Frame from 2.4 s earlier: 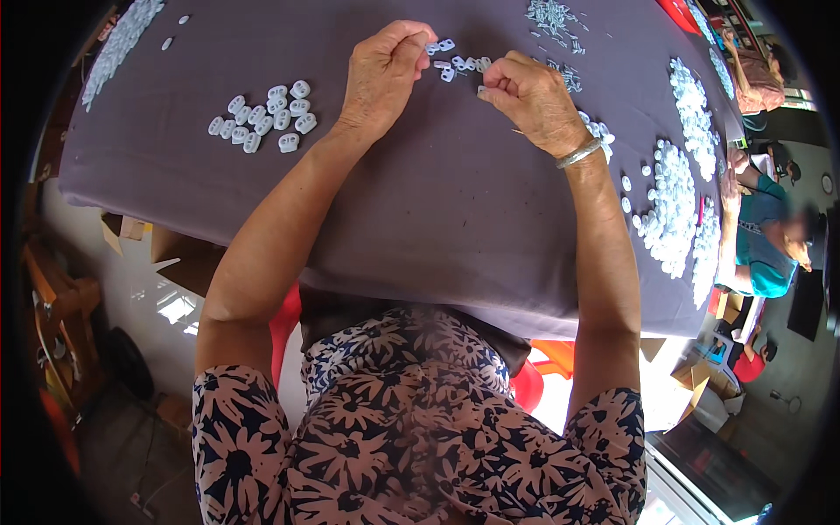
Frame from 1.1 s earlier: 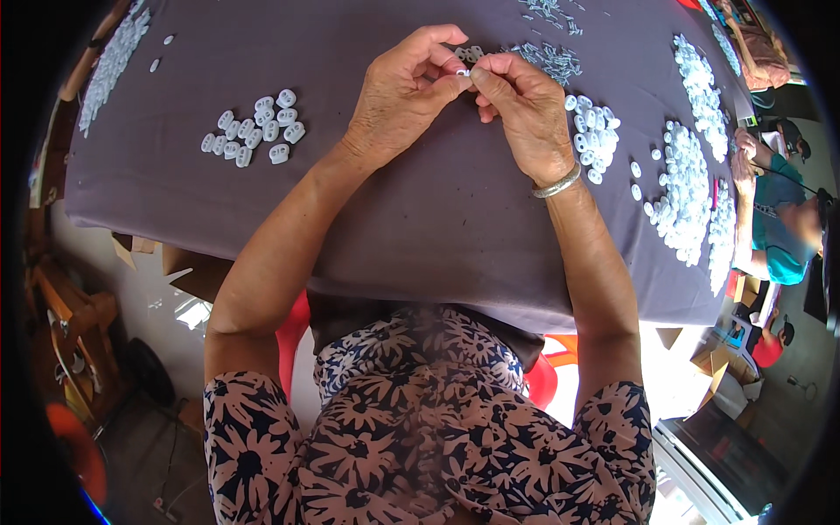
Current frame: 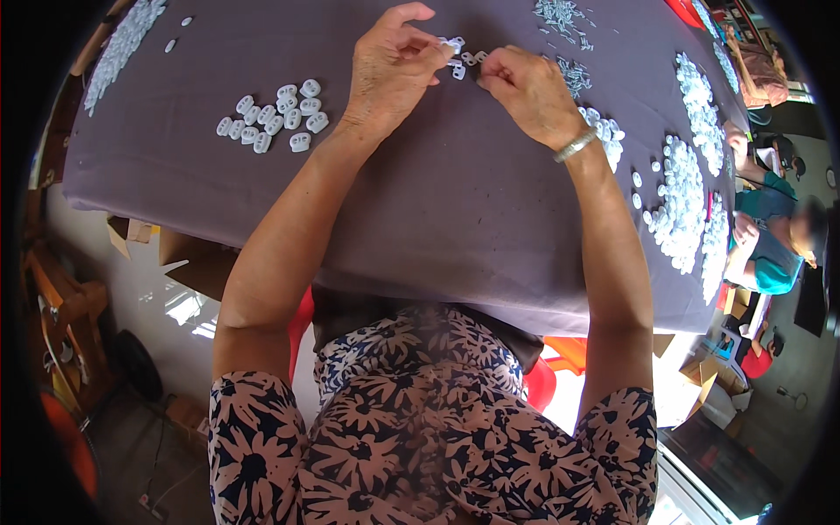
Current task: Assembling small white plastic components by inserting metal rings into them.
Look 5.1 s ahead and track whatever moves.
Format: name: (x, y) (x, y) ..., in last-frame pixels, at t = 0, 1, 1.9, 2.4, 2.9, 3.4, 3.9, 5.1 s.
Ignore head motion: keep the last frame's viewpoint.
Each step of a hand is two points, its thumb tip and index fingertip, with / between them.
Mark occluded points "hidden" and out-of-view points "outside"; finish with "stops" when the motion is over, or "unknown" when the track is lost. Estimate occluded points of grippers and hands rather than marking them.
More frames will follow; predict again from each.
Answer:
white two-hole plastic insert: (450, 46) (496, 97) (490, 94) (486, 88) (495, 95) (499, 101) stops
white oval plastic housing: hidden hidden hidden (584, 117) (584, 117) (549, 100) (514, 84) (513, 95)
left hand: (450, 52)/(437, 19) (493, 99)/(494, 57) (491, 95)/(484, 51) (486, 89)/(473, 49) (494, 96)/(480, 50) (496, 101)/(487, 55) stops
right hand: (486, 80)/(492, 75) (512, 79)/(504, 76) (497, 80)/(490, 84) (493, 75)/(486, 75) (574, 108)/(575, 100) (544, 102)/(546, 97) (512, 83)/(506, 71) (492, 117)/(496, 87)

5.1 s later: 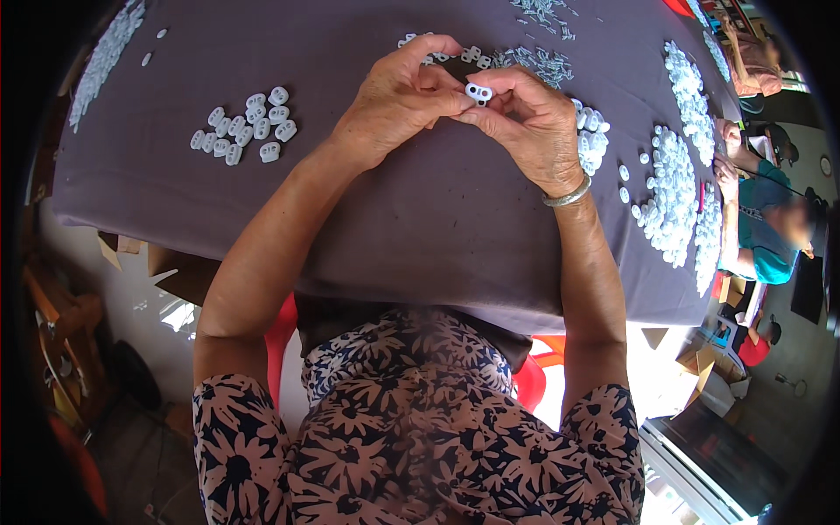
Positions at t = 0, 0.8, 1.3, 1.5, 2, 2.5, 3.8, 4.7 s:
white oval plastic housing: (479, 92) (474, 114) (483, 124) (481, 115) (323, 117) hidden hidden (306, 128)
white two-hole plastic insert: hidden hidden hidden hidden (431, 69) (433, 66) hidden (462, 76)
bunch of white two-hole inserts: hidden hidden hidden hidden (419, 42) hidden (432, 97) (458, 127)
left hand: (469, 98)/(466, 55) (468, 103)/(476, 70) (462, 108)/(494, 84) (456, 101)/(479, 72) (317, 110)/(320, 101) (420, 70)/(430, 57) (379, 14)/(378, 51) (462, 85)/(465, 45)
right hand: (468, 114)/(472, 83) (455, 121)/(483, 114) (456, 131)/(476, 129) (450, 123)/(470, 113) (528, 68)/(526, 75) (466, 87)/(469, 75) (420, 103)/(426, 91) (477, 83)/(473, 76)

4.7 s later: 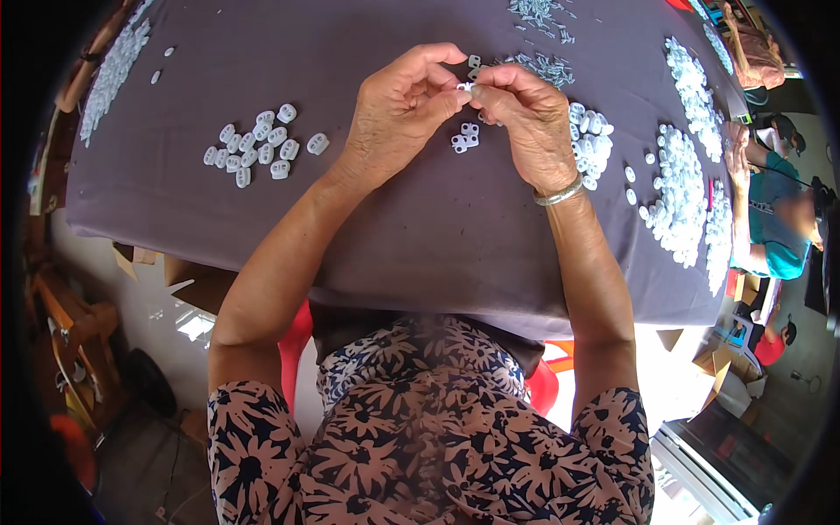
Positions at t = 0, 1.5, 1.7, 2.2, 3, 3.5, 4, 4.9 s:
white two-hole plastic insert: (465, 87) (465, 99) (467, 96) (446, 97) (458, 99) (459, 100) (462, 96) (468, 97)
right hand: (478, 93)/(474, 86) (472, 104)/(475, 101) (479, 103)/(477, 103) (489, 92)/(486, 87) (562, 106)/(567, 97) (551, 92)/(553, 83) (531, 77)/(534, 75) (478, 83)/(469, 75)

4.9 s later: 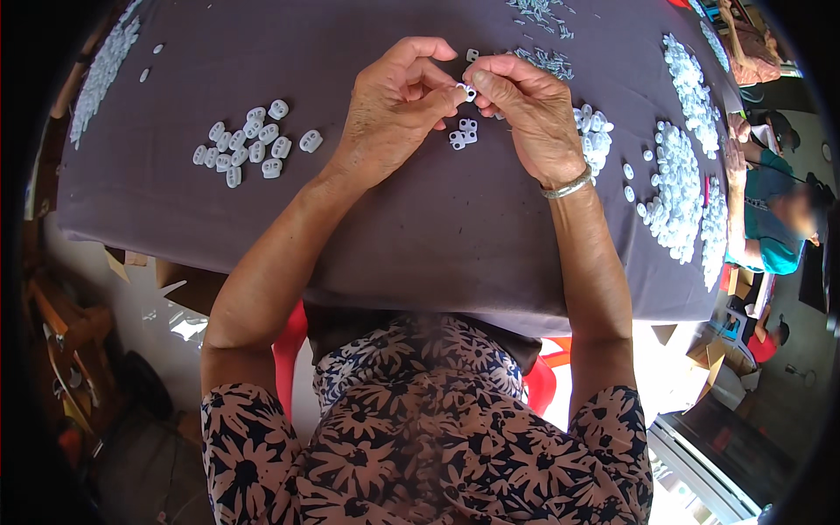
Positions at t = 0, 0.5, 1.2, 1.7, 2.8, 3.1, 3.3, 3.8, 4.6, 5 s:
white oval plastic housing: (557, 108) (557, 108) (557, 108) (557, 108) (478, 74) (478, 76) (478, 78) (462, 87) (469, 84) (477, 90)
left hand: (463, 91)/(456, 56) (463, 93)/(456, 58) (461, 91)/(452, 59) (455, 87)/(448, 58) (463, 99)/(459, 68) (463, 99)/(462, 70) (463, 99)/(462, 70) (459, 98)/(456, 66) (456, 93)/(451, 63) (465, 95)/(469, 70)
right hand: (478, 78)/(467, 70) (476, 78)/(465, 73) (476, 70)/(468, 68) (566, 100)/(564, 89) (491, 83)/(484, 70) (489, 82)/(479, 71) (489, 83)/(479, 73) (473, 90)/(463, 79) (468, 100)/(464, 82) (471, 106)/(472, 83)

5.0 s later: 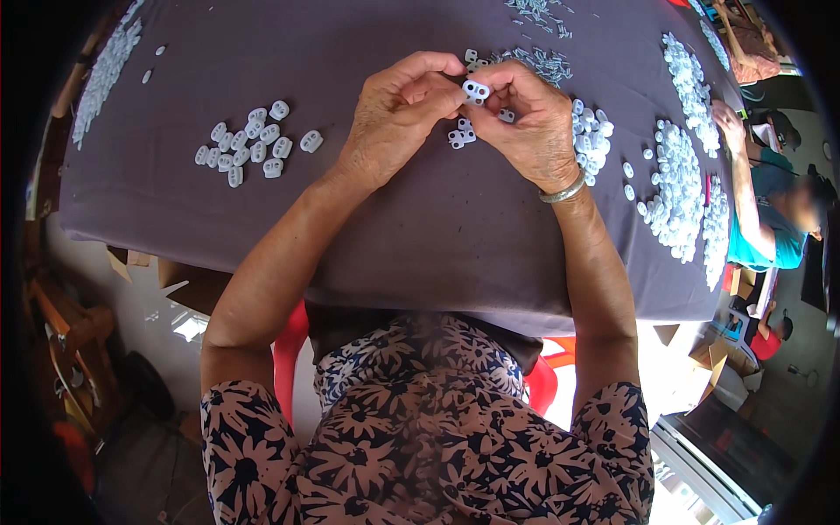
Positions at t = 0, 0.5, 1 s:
white oval plastic housing: (475, 89) (468, 101) (467, 121)
right hand: (470, 106)/(471, 82) (453, 120)/(465, 87) (445, 132)/(476, 118)

